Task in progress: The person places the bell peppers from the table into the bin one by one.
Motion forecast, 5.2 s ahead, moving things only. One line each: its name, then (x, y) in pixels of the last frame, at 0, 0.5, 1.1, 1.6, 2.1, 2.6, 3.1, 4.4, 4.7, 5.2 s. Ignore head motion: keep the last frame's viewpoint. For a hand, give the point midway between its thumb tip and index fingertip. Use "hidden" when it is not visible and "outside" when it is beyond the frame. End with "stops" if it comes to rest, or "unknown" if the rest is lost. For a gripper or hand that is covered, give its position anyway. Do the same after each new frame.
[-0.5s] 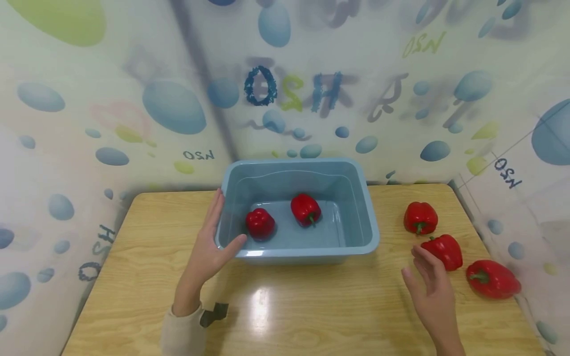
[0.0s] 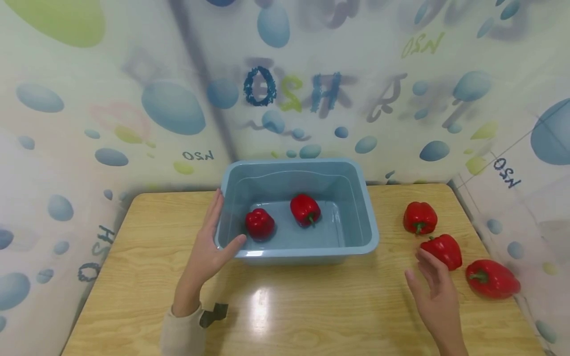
right hand: (409, 260) (420, 264) (437, 271) (444, 270) (450, 266) (449, 253) (443, 244) (430, 239) (431, 240) (437, 237)

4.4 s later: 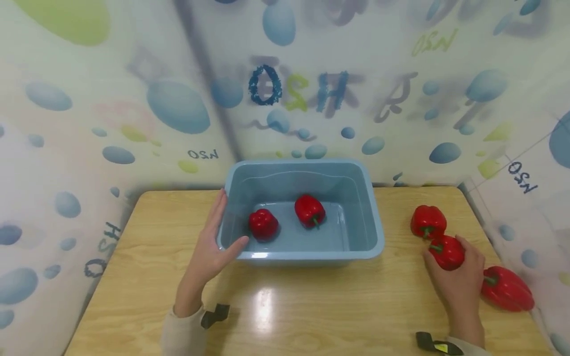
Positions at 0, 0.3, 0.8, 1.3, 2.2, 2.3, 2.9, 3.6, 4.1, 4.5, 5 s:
red bell pepper: (447, 253) (449, 252) (452, 252) (451, 250) (438, 246) (437, 246) (434, 243) (432, 242) (431, 240) (428, 241) (417, 242)
right hand: (439, 244) (440, 245) (446, 242) (445, 239) (431, 237) (429, 237) (426, 234) (424, 233) (422, 232) (419, 233) (407, 233)

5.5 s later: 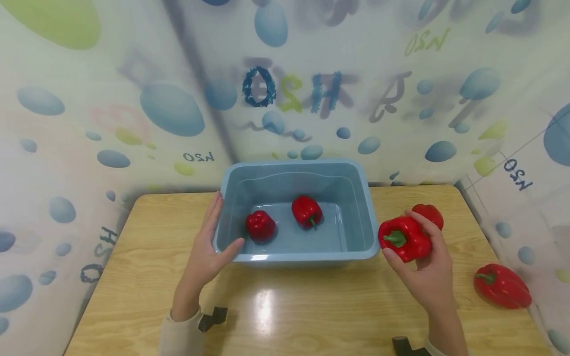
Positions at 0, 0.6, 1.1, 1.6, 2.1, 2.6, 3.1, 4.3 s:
red bell pepper: (404, 238) (397, 234) (393, 233) (390, 232) (389, 233) (386, 231) (383, 230) (374, 229)
right hand: (394, 233) (388, 230) (383, 229) (378, 230) (377, 230) (374, 229) (373, 229) (362, 229)

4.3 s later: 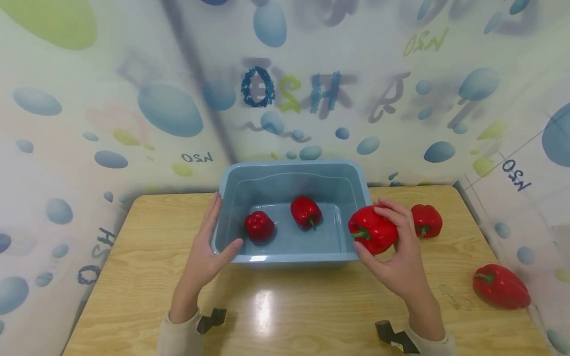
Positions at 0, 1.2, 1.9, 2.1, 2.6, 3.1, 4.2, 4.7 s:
red bell pepper: (373, 229) (361, 229) (333, 215) stops
right hand: (361, 229) (355, 229) (364, 226) (368, 226) (379, 230) (391, 237) (427, 235) (432, 230)

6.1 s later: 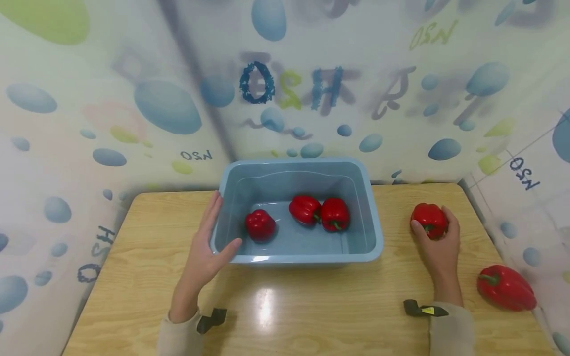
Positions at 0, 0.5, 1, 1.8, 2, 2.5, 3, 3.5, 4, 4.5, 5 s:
red bell pepper: (429, 221) (427, 218) (427, 219) (411, 219) (410, 221) (413, 220) (414, 222) (406, 225) (408, 228) (403, 226) (392, 226)
left hand: (226, 218) (226, 218) (226, 218) (225, 217) (225, 217) (226, 217) (229, 229) (230, 230) (230, 226) (230, 224) unknown
right hand: (425, 214) (419, 210) (419, 210) (403, 211) (401, 213) (403, 214) (405, 220) (396, 225) (399, 229) (395, 226) (384, 227)

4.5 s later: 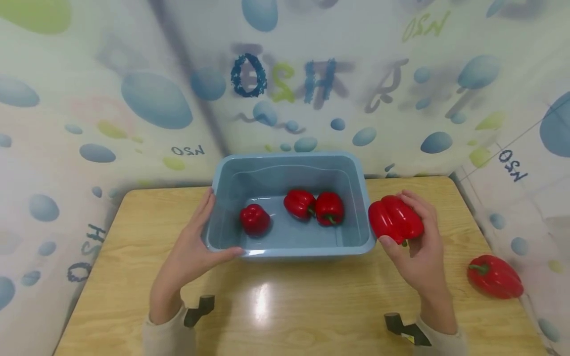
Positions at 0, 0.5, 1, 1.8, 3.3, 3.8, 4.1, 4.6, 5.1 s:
red bell pepper: (395, 220) (386, 219) (377, 218) (280, 234) stops
right hand: (388, 220) (377, 220) (370, 221) (368, 218) (368, 220) (372, 221) (373, 221) (384, 220) (395, 224)

